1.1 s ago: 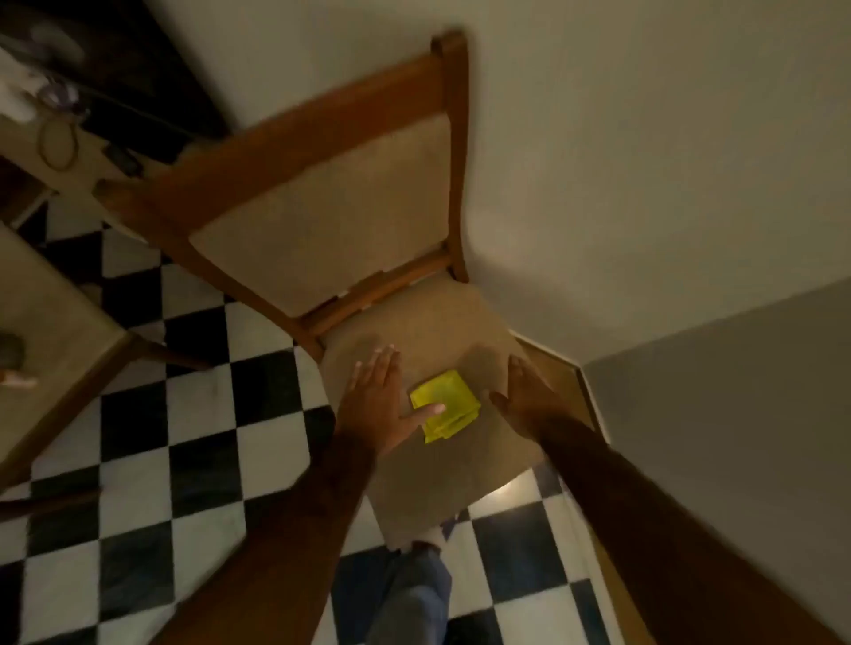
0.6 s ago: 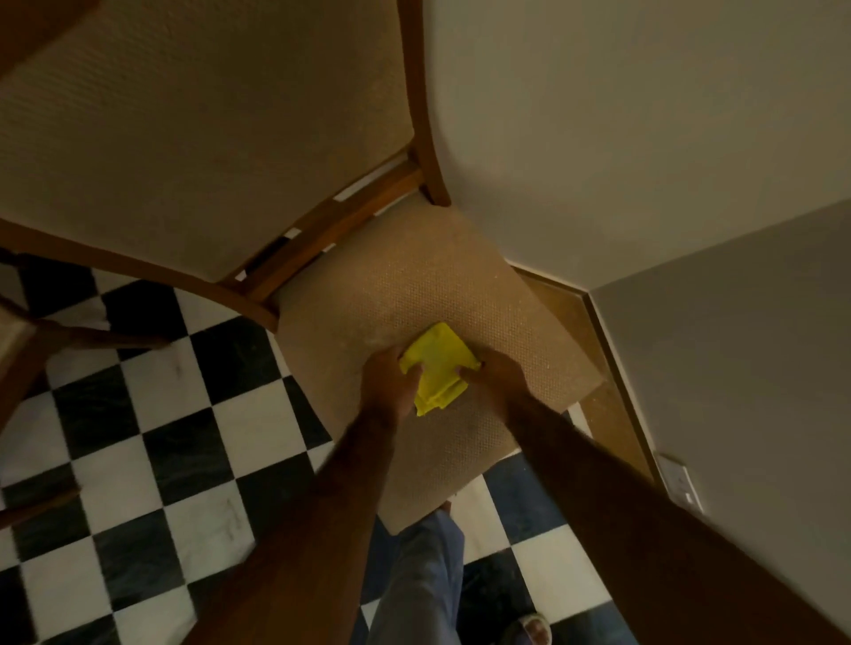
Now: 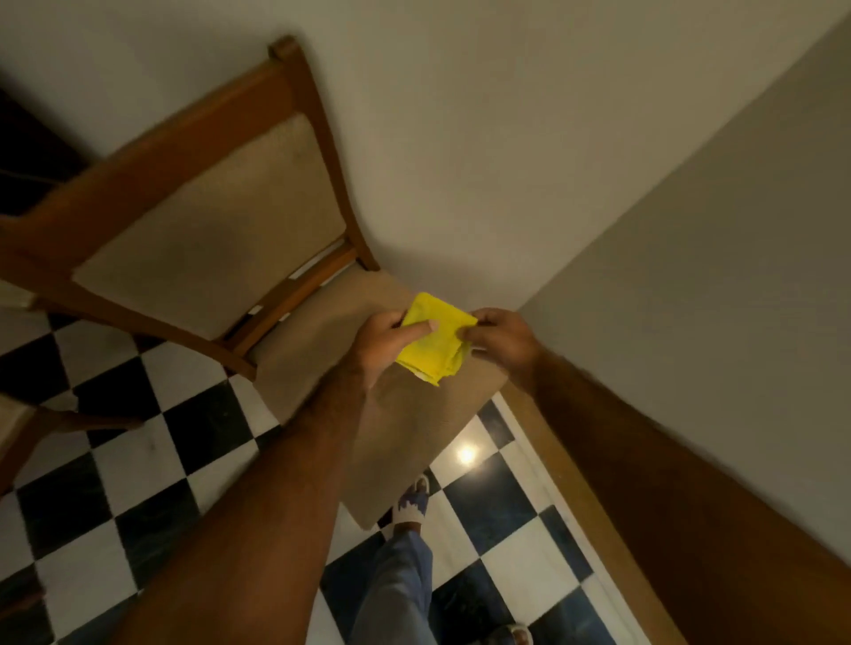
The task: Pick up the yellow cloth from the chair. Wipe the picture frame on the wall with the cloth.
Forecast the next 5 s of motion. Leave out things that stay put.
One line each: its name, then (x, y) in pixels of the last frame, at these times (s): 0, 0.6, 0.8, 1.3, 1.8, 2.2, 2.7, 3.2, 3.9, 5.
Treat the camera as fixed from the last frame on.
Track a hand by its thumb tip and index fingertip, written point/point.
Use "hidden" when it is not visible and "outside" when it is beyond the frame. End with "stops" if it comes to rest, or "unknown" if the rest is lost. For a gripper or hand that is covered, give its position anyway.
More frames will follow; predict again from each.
folded yellow cloth: (435, 336) outside hidden hidden hidden hidden hidden hidden hidden hidden
left hand: (438, 328)/(432, 328) outside unknown
right hand: (465, 333)/(463, 324) outside unknown

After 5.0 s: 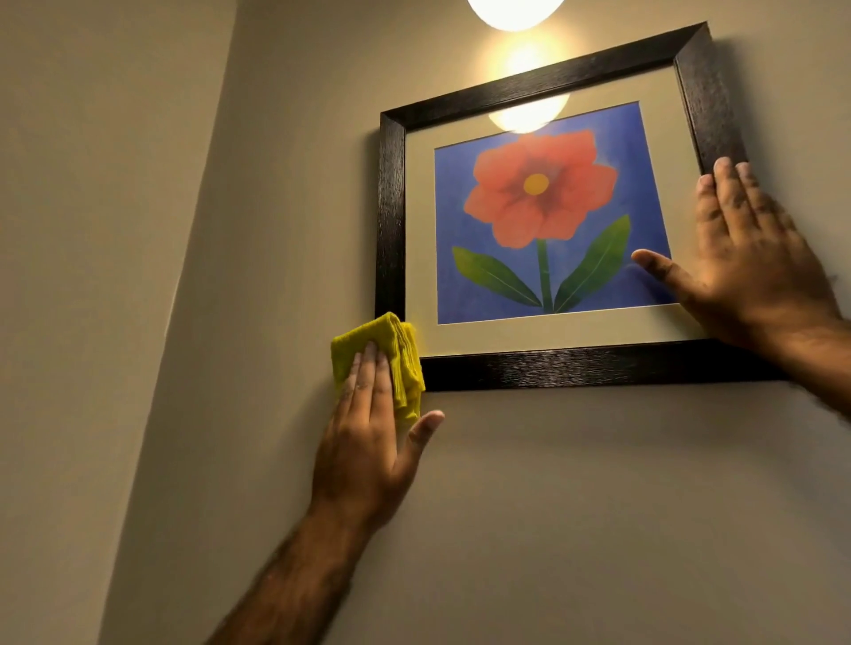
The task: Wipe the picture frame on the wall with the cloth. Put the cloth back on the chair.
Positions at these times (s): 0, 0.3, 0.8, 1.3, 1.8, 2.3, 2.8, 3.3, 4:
folded yellow cloth: (378, 366) (381, 226) (380, 270) (384, 331) (380, 329) (330, 350) (72, 536) outside hidden
left hand: (436, 403)/(381, 345) (435, 253)/(381, 217) (437, 315)/(381, 268) (365, 313)/(381, 300) (374, 316)/(351, 307) (317, 334)/(301, 329) (6, 550)/outside unknown
right hand: (645, 250)/(721, 173) (646, 252)/(722, 173) (645, 251)/(721, 174) (642, 251)/(721, 173) (644, 251)/(721, 174) (502, 341)/(518, 254) (74, 584)/(97, 571) outside unknown

